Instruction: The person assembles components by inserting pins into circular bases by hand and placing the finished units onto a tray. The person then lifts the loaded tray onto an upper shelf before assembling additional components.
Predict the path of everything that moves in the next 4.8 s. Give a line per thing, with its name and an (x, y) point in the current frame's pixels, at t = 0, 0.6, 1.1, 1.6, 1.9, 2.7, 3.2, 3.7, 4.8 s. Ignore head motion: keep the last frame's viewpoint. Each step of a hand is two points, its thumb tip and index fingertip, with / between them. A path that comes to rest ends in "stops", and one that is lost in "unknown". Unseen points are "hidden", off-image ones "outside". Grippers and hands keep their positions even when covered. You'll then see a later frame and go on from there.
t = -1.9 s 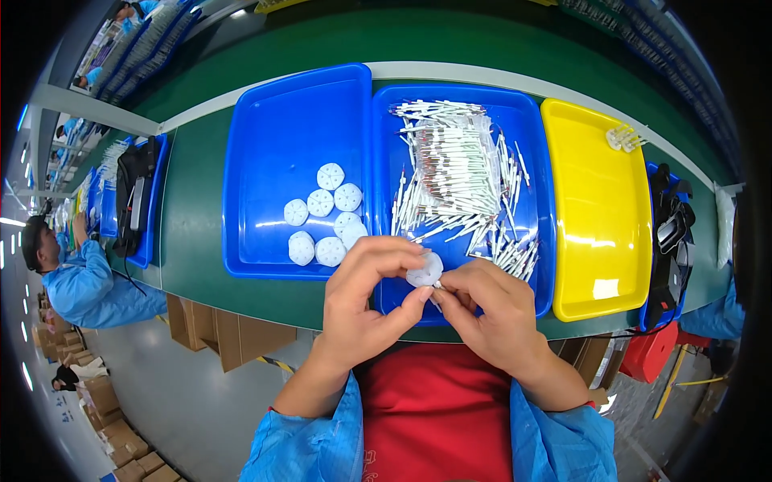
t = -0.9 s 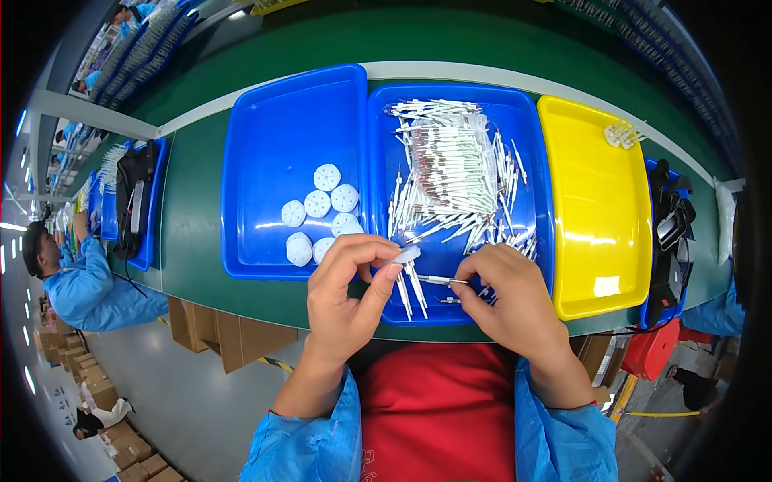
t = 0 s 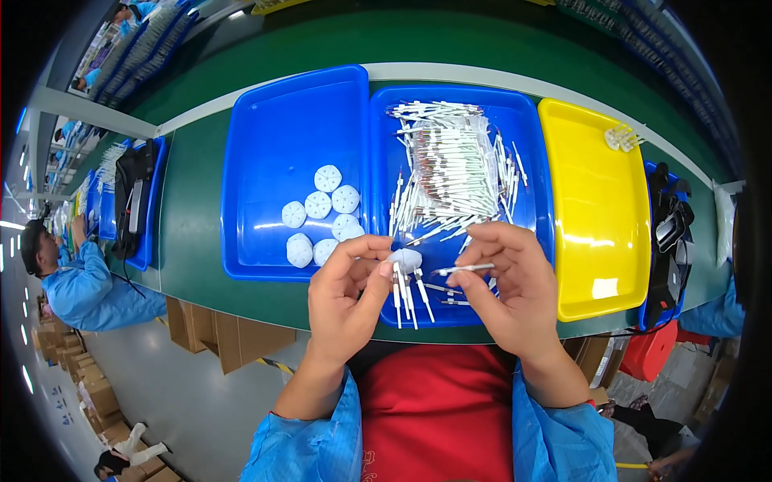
white round perforated base: (405, 259) (415, 261) (416, 262) (418, 262) (422, 269) (422, 274) (422, 270) (425, 270) (432, 276)
thin white pin: (466, 269) (449, 281) (453, 279) (446, 282) (444, 281) (438, 284) (436, 286) (437, 288) (438, 295)
left hand: (389, 267)/(385, 239) (399, 273)/(399, 247) unknown
right hand: (459, 277)/(465, 245) (453, 287)/(450, 277) (462, 283)/(456, 275) (453, 293)/(451, 278) (444, 292)/(449, 278) (440, 294)/(445, 285) (438, 294)/(442, 280) (440, 296)/(442, 286) (439, 304)/(444, 295)

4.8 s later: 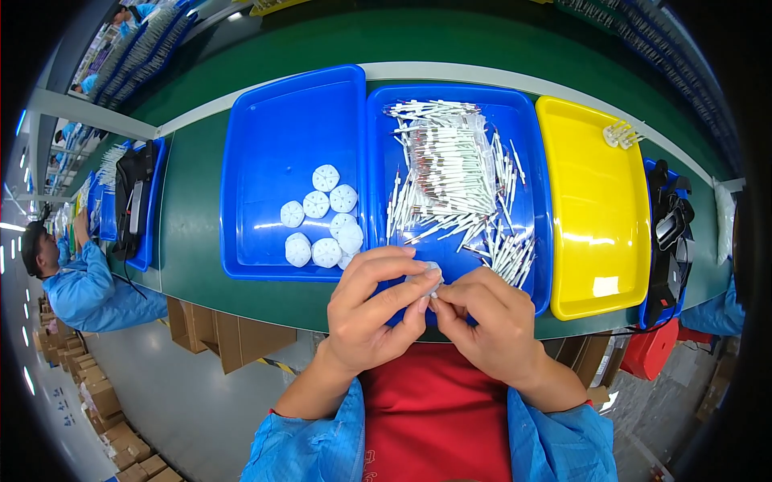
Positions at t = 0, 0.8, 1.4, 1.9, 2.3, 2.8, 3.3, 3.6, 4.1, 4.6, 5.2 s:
white round perforated base: (427, 275) (604, 138) (598, 133) stops
white round perforated base: (292, 214) (302, 217) (324, 222) (401, 245) (415, 251) (419, 264) (421, 262) (426, 265) (426, 272) (422, 269) (399, 251)
thin white pin: hidden hidden (477, 267) (450, 268) (481, 271) (457, 273) (444, 278) (445, 278) (441, 284) (436, 286) (421, 278)
left hand: (421, 297)/(434, 273) (323, 244)/(299, 213) (323, 234)/(320, 216) (388, 258)/(384, 230) (406, 265)/(407, 241) (409, 265)/(411, 246) (411, 271)/(409, 250) (419, 280)/(414, 260) (421, 282)/(415, 268) (417, 287)/(412, 265) (399, 269)/(392, 253)
right hand: (437, 303)/(442, 294) (604, 149)/(609, 136) (504, 279)/(490, 263) (460, 282)/(456, 265) (458, 275)/(452, 259) (449, 283)/(451, 267) (442, 289)/(447, 271) (442, 289)/(448, 277) (438, 296)/(443, 289) (434, 295)/(441, 284) (445, 294)/(445, 283)

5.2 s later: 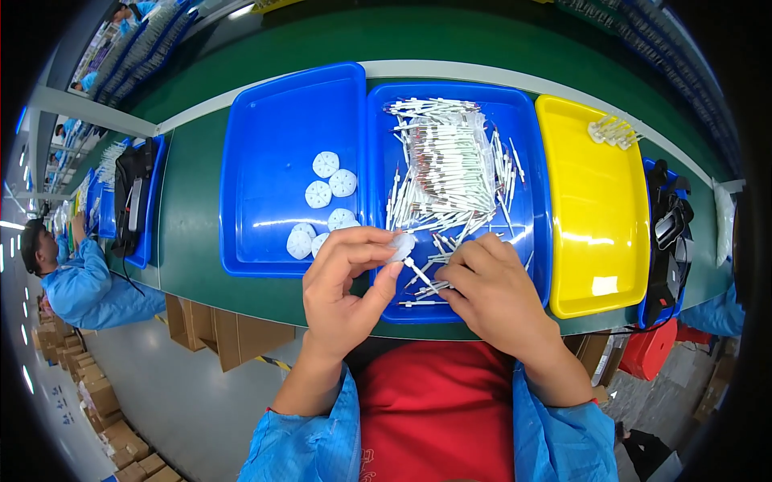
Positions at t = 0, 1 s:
white round perforated base: (399, 247) (419, 259)
right hand: (445, 292)/(445, 280) (444, 281)/(445, 264)

